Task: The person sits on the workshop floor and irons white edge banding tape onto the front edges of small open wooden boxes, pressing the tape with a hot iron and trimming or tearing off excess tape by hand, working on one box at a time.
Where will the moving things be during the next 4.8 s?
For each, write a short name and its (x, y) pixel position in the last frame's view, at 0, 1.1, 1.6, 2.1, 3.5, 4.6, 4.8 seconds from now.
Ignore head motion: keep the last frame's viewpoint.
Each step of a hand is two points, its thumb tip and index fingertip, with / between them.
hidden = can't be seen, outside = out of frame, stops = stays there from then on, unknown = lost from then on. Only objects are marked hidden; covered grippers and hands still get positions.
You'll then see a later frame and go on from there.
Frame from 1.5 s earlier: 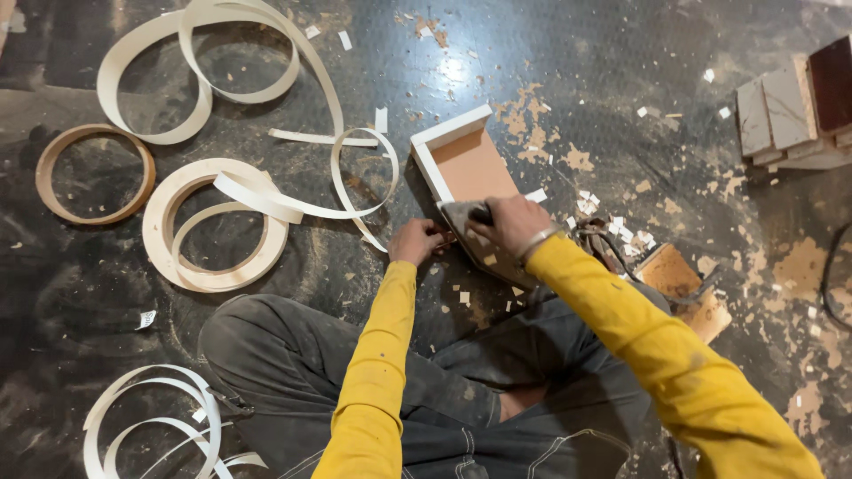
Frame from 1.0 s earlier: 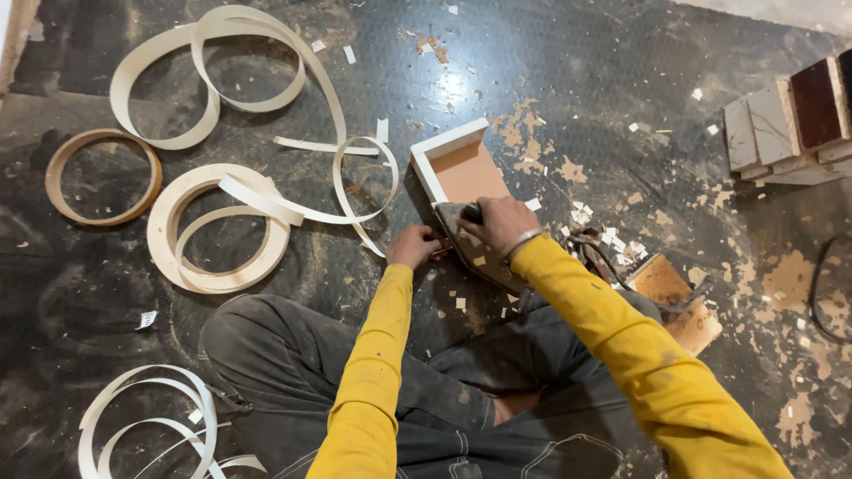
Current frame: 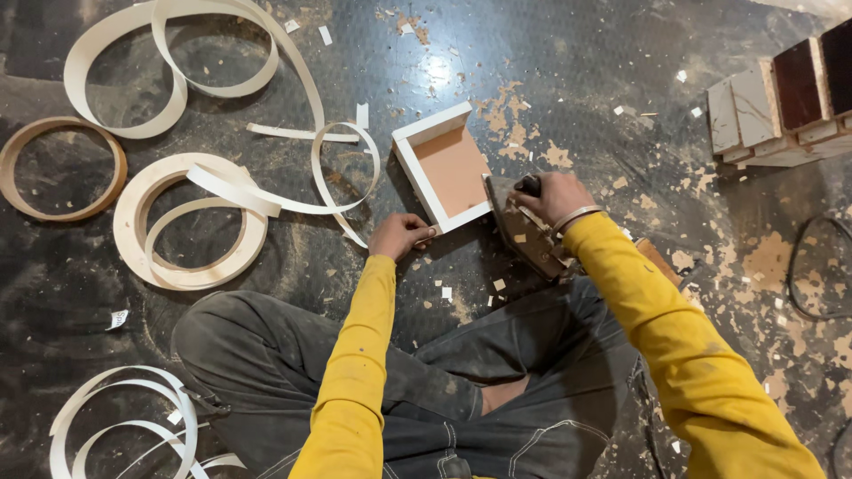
old clothes iron with black handle: (528, 226) (520, 227) (491, 241) (486, 243) (579, 213) (682, 293) (682, 293)
small wooden box with white banded edges: (447, 168) (447, 168) (447, 168) (447, 168) (447, 168) (441, 170) (454, 186)
long curled strip of white edge banding tape: (330, 208) (329, 210) (330, 208) (332, 208) (312, 209) (318, 213) (304, 206)
left hand: (439, 227)/(434, 231) (437, 232)/(432, 234) (437, 228)/(434, 231) (437, 230)/(434, 232) (413, 236)/(413, 232) (423, 231)/(410, 235) (411, 235)/(396, 235)
right hand: (511, 197)/(533, 192) (503, 201)/(523, 196) (472, 222)/(499, 214) (469, 235)/(487, 222) (560, 166)/(579, 168) (460, 222)/(456, 208) (455, 243)/(455, 230)

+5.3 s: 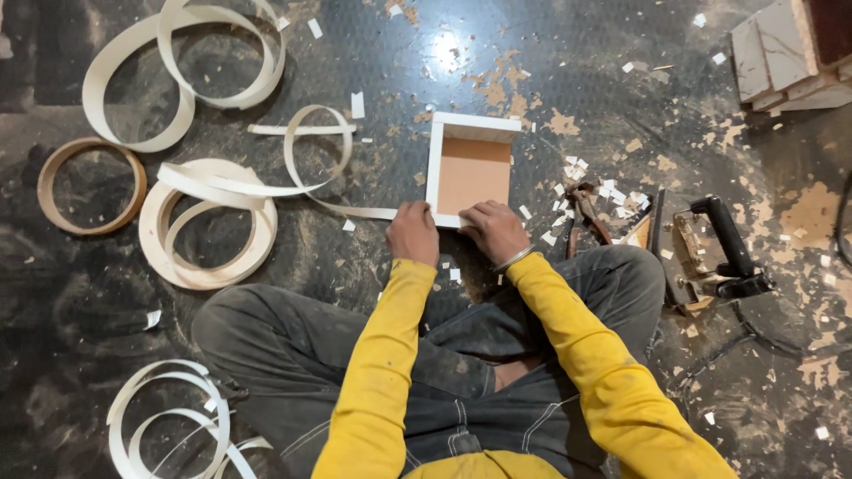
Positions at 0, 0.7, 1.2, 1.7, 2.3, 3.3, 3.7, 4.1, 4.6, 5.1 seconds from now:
long curled strip of white edge banding tape: (301, 189) (301, 193) (300, 193) (301, 192) (307, 203) (311, 182) (318, 170) (305, 182) (302, 179) (277, 193)
left hand: (430, 213)/(428, 207) (423, 232)/(424, 218) (423, 240)/(426, 214) (437, 232)/(432, 212) (437, 235)/(442, 218) (436, 174)/(423, 193) (434, 194)/(427, 190) (433, 218)/(421, 206) (439, 206)/(420, 203) (426, 167)/(402, 151)
right hand: (464, 230)/(465, 217) (430, 220)/(435, 179) (487, 196)/(502, 161) (492, 189)/(499, 168) (509, 232)/(504, 215) (471, 248)/(481, 225) (438, 223)/(448, 204) (431, 219)/(446, 215) (439, 215)/(447, 212) (487, 180)/(488, 173)

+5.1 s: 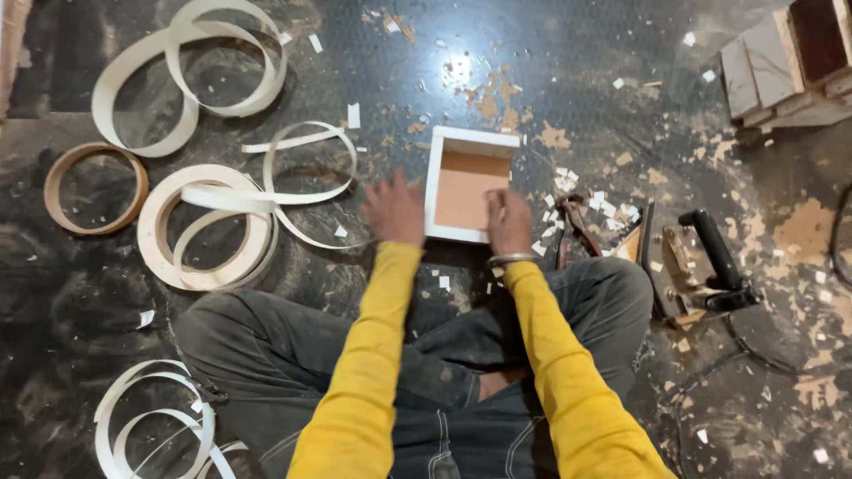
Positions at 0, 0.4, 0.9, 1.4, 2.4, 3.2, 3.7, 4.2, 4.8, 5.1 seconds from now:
old clothes iron with black handle: (695, 267) (695, 267) (695, 267) (695, 267) (695, 267) (695, 267) (683, 275) (601, 191) (572, 167) (566, 145)
small wooden box with white banded edges: (471, 186) (469, 190) (476, 208) (469, 195) (466, 193) (453, 150) (490, 171) (497, 169) stops
left hand: (421, 179)/(398, 163) (450, 187)/(417, 190) (444, 193)/(420, 198) (439, 185)/(419, 193) (433, 181)/(415, 196) (427, 219)/(446, 181) (528, 217)/(520, 198) (528, 209)/(527, 194) (497, 220)/(485, 183) (498, 218)/(483, 191)
right hand: (480, 192)/(482, 186) (469, 206)/(485, 207) (538, 226)/(524, 222) (507, 245)/(512, 251) (528, 235)/(534, 233) (536, 142)/(580, 122) (679, 238)/(699, 241) (601, 161)/(620, 159) (572, 118)/(600, 119) (567, 101)/(595, 102)

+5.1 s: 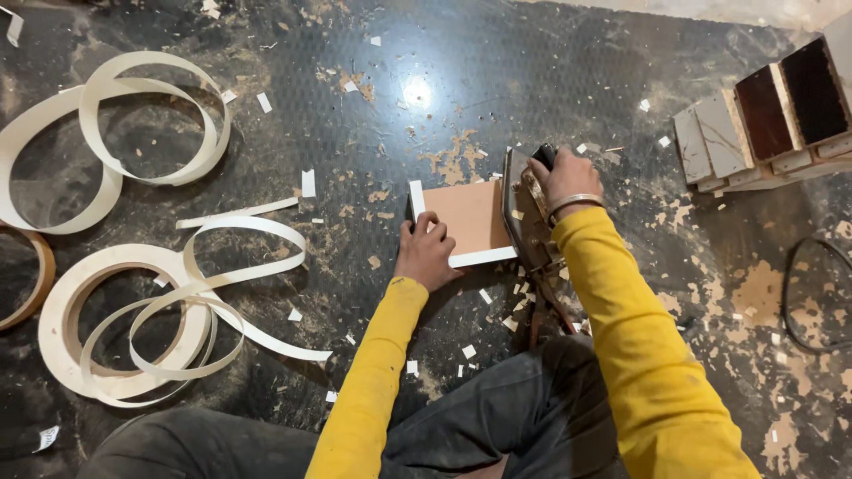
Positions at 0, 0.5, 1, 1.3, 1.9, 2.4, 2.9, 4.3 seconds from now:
old clothes iron with black handle: (532, 213) (539, 250) (527, 205) (529, 252) (525, 228) (523, 211) (618, 285) (665, 348)
small wooden box with white banded edges: (463, 221) (466, 219) (465, 217) (470, 217) (454, 221) (439, 225) (444, 213) (369, 306)
left hand: (464, 274)/(447, 246) (462, 272)/(448, 244) (467, 268)/(449, 244) (466, 268)/(450, 244) (458, 272)/(440, 244) (443, 280)/(428, 261) (445, 270)/(426, 252) (460, 220)/(439, 218)
right hand: (530, 160)/(556, 160) (538, 204)/(565, 207) (524, 150)/(552, 152) (531, 205)/(562, 210) (518, 173)/(541, 176) (508, 159)/(534, 165) (594, 226)/(611, 223) (427, 283)/(468, 255)

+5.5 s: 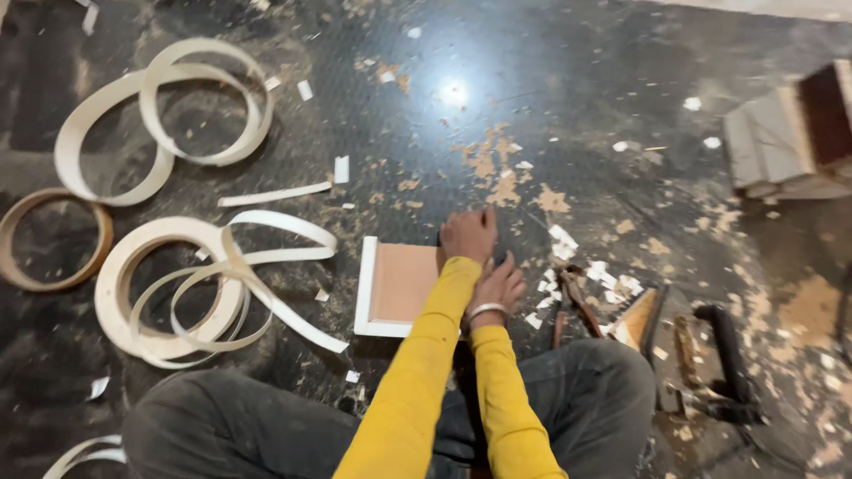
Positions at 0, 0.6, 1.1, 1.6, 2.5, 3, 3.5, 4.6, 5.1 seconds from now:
small wooden box with white banded edges: (409, 287) (437, 299) (392, 19) stops
long curled strip of white edge banding tape: (242, 266) (242, 266) (242, 266) (242, 266) (242, 266) (232, 301) stops
left hand: (501, 203)/(490, 214) (422, 239)/(423, 240) unknown
right hand: (490, 244)/(519, 235) (431, 349)/(429, 323) (724, 37)/outside outside (504, 237)/(477, 222) (490, 305)/(490, 272) outside (503, 440)/(503, 416) (459, 470)/(451, 444)

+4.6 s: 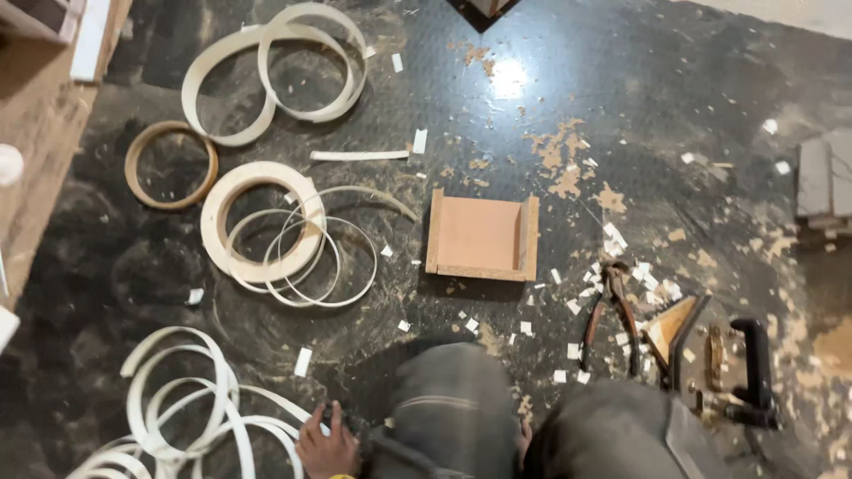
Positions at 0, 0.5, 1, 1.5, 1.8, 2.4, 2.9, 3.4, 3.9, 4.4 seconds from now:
small wooden box with bare edges: (482, 237) (482, 237) (482, 237) (482, 237) (482, 237) (482, 237) (482, 237) (474, 243) (492, 256) (510, 272)
long curled strip of white edge banding tape: (317, 246) (317, 246) (317, 246) (317, 246) (317, 246) (317, 246) (302, 242) (332, 256) (343, 264) (349, 262)
left hand: (340, 419)/(336, 390) (331, 417)/(330, 391) (373, 424)/(366, 402) (455, 425)/(443, 412) (479, 419)/(463, 411) (486, 423)/(470, 412) (384, 220)/(392, 205) (446, 269)/(443, 265) (456, 279)/(450, 281) (465, 289)/(462, 283)
right hand: (520, 414)/(523, 394) (475, 433)/(471, 409) (476, 428)/(474, 413) (487, 424)/(487, 409) (487, 408)/(489, 394) (508, 436)/(509, 411) (567, 327)/(568, 306) (505, 308)/(503, 277) (521, 325)/(519, 288) (539, 338)/(537, 303)

